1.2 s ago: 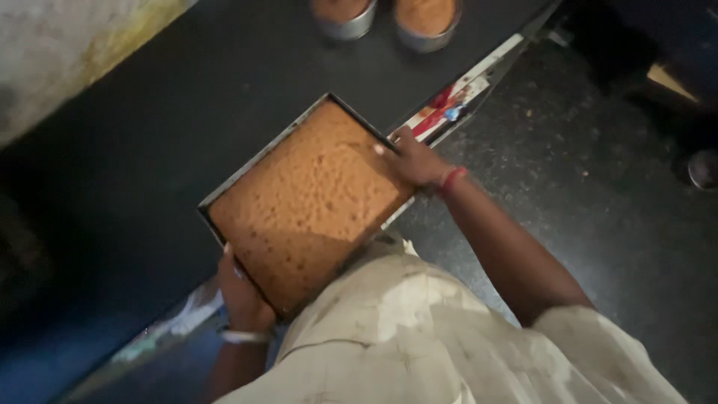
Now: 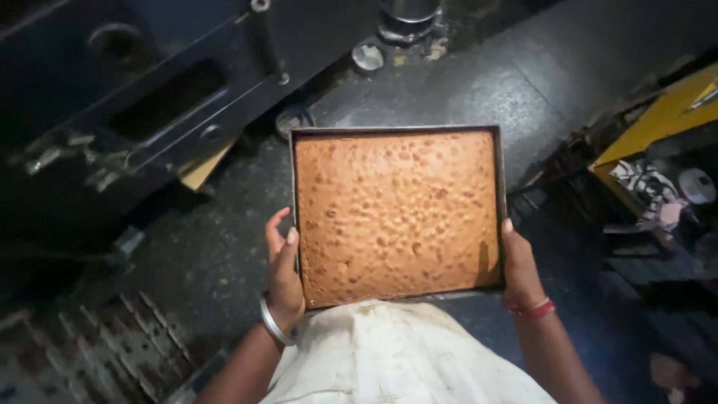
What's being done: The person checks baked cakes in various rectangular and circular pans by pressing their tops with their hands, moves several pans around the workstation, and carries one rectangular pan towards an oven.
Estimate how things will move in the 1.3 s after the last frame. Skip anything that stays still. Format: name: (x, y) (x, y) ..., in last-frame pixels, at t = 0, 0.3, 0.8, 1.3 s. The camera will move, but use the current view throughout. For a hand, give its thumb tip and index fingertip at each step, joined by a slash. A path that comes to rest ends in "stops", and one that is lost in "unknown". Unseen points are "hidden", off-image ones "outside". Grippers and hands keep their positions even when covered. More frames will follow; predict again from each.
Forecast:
rectangular metal pan with baked cake: (397, 215) (414, 215) (396, 226) (318, 229)
left hand: (291, 230)/(291, 209) (292, 239)/(304, 220) (265, 280)/(285, 261) (181, 319)/(206, 289)
right hand: (508, 225)/(481, 225) (521, 219)/(497, 223) (498, 215)/(488, 234) (442, 194)/(420, 203)

